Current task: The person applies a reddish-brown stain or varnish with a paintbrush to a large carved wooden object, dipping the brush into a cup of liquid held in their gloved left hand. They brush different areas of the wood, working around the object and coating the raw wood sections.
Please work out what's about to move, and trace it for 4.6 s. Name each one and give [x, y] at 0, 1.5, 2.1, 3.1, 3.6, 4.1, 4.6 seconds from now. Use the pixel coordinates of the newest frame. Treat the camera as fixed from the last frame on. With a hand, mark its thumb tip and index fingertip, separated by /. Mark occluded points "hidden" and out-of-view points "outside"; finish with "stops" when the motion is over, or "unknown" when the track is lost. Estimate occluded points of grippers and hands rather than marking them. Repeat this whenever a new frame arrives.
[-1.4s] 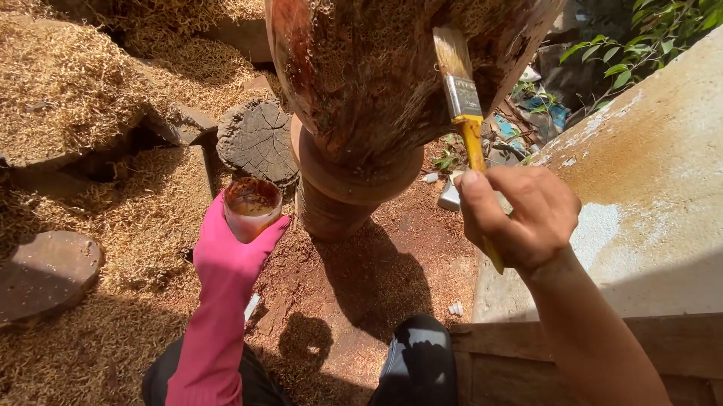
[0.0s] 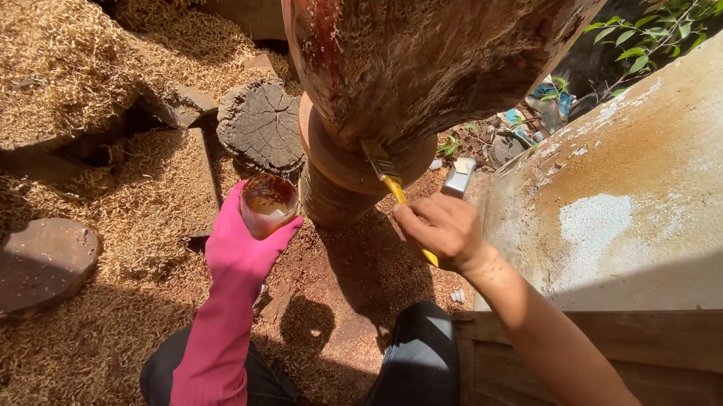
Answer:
yellow-handled paintbrush: [392, 185] [564, 55] [642, 46] [498, 140] [469, 124] [397, 188] [406, 186]
stained plastic cup: [269, 205] [442, 95] [377, 157] [314, 215] [318, 217] [314, 215] [311, 213]
left hand: [299, 222]/[236, 182] [468, 140]/[404, 78] [404, 190]/[344, 127] [342, 236]/[297, 196] [345, 238]/[308, 197] [342, 235]/[301, 199] [340, 233]/[301, 199]
right hand: [403, 210]/[398, 202] [555, 84]/[579, 69] [657, 74]/[675, 83] [483, 184]/[486, 179] [458, 164]/[460, 156] [403, 217]/[398, 212] [417, 211]/[412, 200]

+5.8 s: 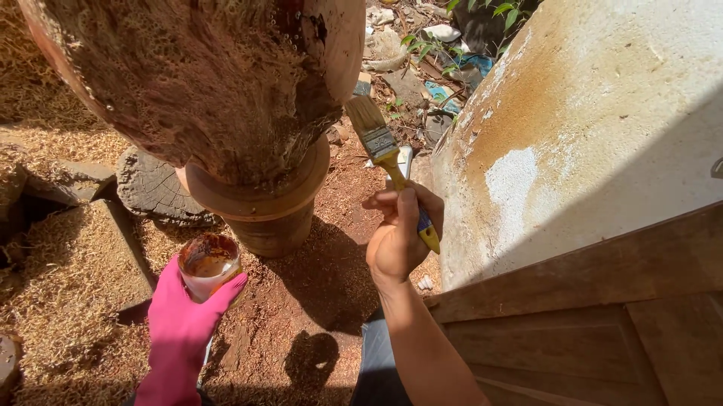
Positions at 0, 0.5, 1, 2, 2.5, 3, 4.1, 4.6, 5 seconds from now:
yellow-handled paintbrush: [390, 165] [348, 242] [379, 168] [344, 86] [382, 69] [318, 165] [328, 162] [345, 127] [359, 160]
stained plastic cup: [210, 266] [266, 249] [338, 180] [274, 161] [182, 248] [198, 263] [218, 266] stops
left hand: [242, 277]/[206, 253] [291, 268]/[242, 225] [357, 213]/[305, 148] [306, 187]/[247, 149] [221, 261]/[173, 238] [230, 272]/[190, 251] [249, 282]/[199, 249] stops
right hand: [404, 193]/[402, 184] [383, 236]/[373, 234] [351, 158]/[365, 181] [364, 134]/[375, 124] [399, 130]/[407, 114] [329, 198]/[326, 188] [329, 203]/[330, 191] [345, 176]/[345, 168] [357, 194]/[357, 196]

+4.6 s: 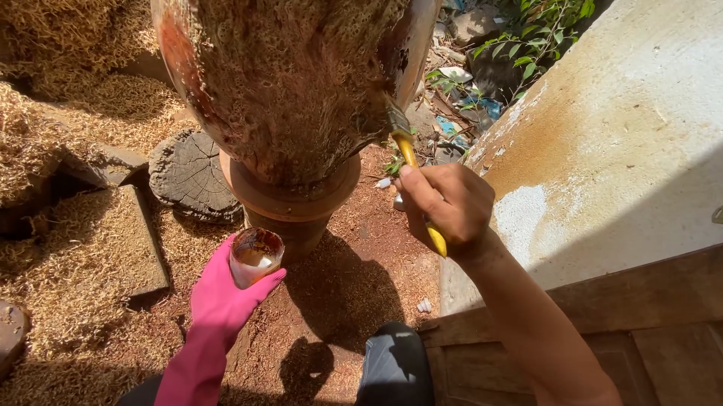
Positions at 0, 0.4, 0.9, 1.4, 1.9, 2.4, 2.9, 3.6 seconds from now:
yellow-handled paintbrush: [404, 142] [398, 174] [424, 179] [396, 181] [394, 168] [359, 210] [385, 187] [377, 206]
stained plastic cup: [256, 257] [254, 257] [251, 264] [253, 265] [250, 269] [253, 272] [253, 269] [260, 271]
left hand: [283, 275]/[233, 237] [283, 275]/[236, 240] [279, 281]/[231, 247] [283, 283]/[232, 248] [279, 285]/[241, 255] [281, 289]/[234, 253] [279, 288]/[227, 252] [286, 286]/[239, 246]
right hand: [398, 183]/[400, 177] [391, 205]/[392, 206] [413, 210]/[423, 206] [383, 216]/[391, 209] [378, 200]/[389, 195] [352, 232]/[357, 224] [380, 218]/[385, 208] [393, 219]/[377, 209]

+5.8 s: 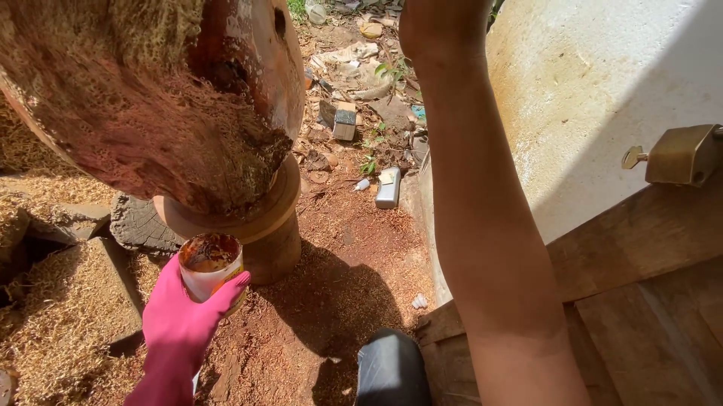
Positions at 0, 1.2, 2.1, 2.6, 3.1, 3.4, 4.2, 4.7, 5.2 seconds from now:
yellow-handled paintbrush: hidden [338, 134] [367, 141] [366, 156] [346, 190] [279, 229] [333, 262] [296, 280] [330, 266]
stained plastic cup: [211, 266] [195, 312] [200, 317] [200, 321] [204, 324] [207, 323] [197, 322] [186, 328] [219, 322]
large carved wooden vase: [169, 113] [169, 113] [169, 113] [169, 113] [169, 113] [169, 113] [169, 113] [166, 162] [176, 161]
left hand: [246, 278]/[197, 256] [225, 316]/[198, 302] [230, 326]/[205, 306] [228, 329]/[200, 310] [235, 333]/[204, 318] [236, 330]/[203, 312] [225, 328]/[178, 310] [216, 333]/[185, 316] [242, 332]/[201, 300]

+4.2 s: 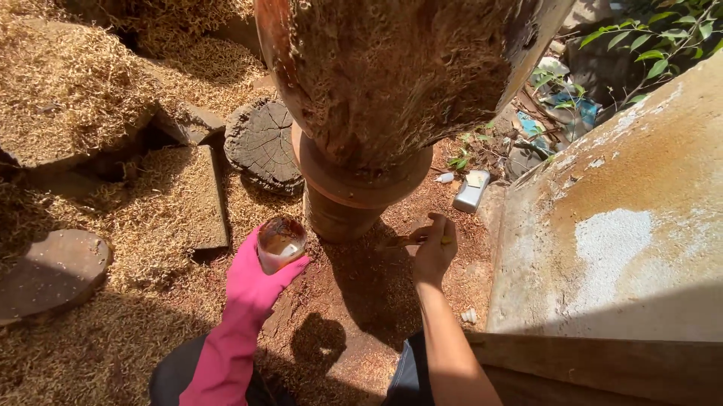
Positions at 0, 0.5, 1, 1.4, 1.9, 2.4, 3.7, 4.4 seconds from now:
yellow-handled paintbrush: [416, 239] [374, 241] [417, 243] [466, 267] [431, 248] [527, 149] [383, 217] [371, 207]
stained plastic cup: [281, 245] [272, 246] [303, 253] [366, 264] [397, 239] [420, 154] [285, 244] [284, 239]
left hand: [306, 262]/[266, 226] [298, 262]/[271, 234] [324, 273]/[291, 225] [371, 287]/[350, 228] [415, 270]/[395, 210] [442, 179]/[392, 132] [311, 261]/[285, 230] [311, 256]/[265, 216]
right hand: [442, 218]/[431, 214] [390, 192]/[410, 180] [409, 200]/[422, 187] [480, 312]/[485, 290] [425, 262]/[432, 253] [515, 180]/[522, 171] [386, 243]/[377, 233] [388, 239]/[374, 224]

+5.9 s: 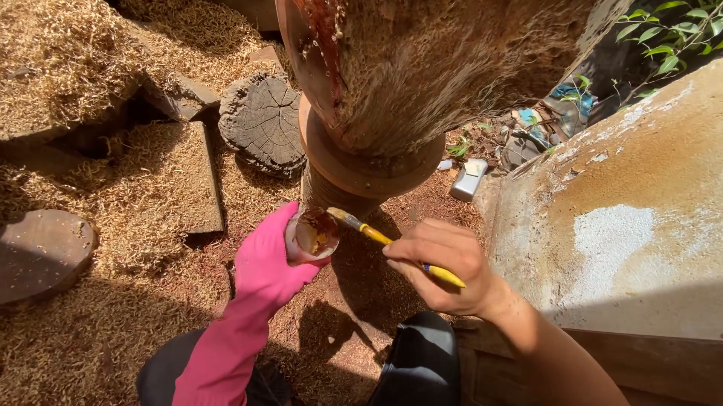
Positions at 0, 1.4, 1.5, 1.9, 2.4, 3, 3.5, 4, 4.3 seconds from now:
yellow-handled paintbrush: [378, 237] [373, 198] [367, 178] [368, 188] [402, 177] [388, 187] [390, 174] [417, 190] [424, 167]
stained plastic cup: [312, 237] [259, 187] [261, 187] [265, 188] [266, 189] [271, 192] [276, 194] [275, 191] [291, 196]
left hand: [324, 261]/[285, 204] [289, 202]/[240, 170] [291, 205]/[241, 171] [295, 209]/[237, 171] [298, 210]/[248, 170] [300, 213]/[249, 171] [304, 215]/[250, 171] [302, 213]/[257, 173] [310, 219]/[272, 165]
right hand: [393, 257]/[389, 251] [390, 225]/[379, 216] [383, 217]/[372, 203] [380, 219]/[371, 208] [404, 216]/[395, 207] [397, 226]/[388, 213] [404, 209]/[395, 199] [428, 221]/[418, 212] [431, 201]/[424, 187]

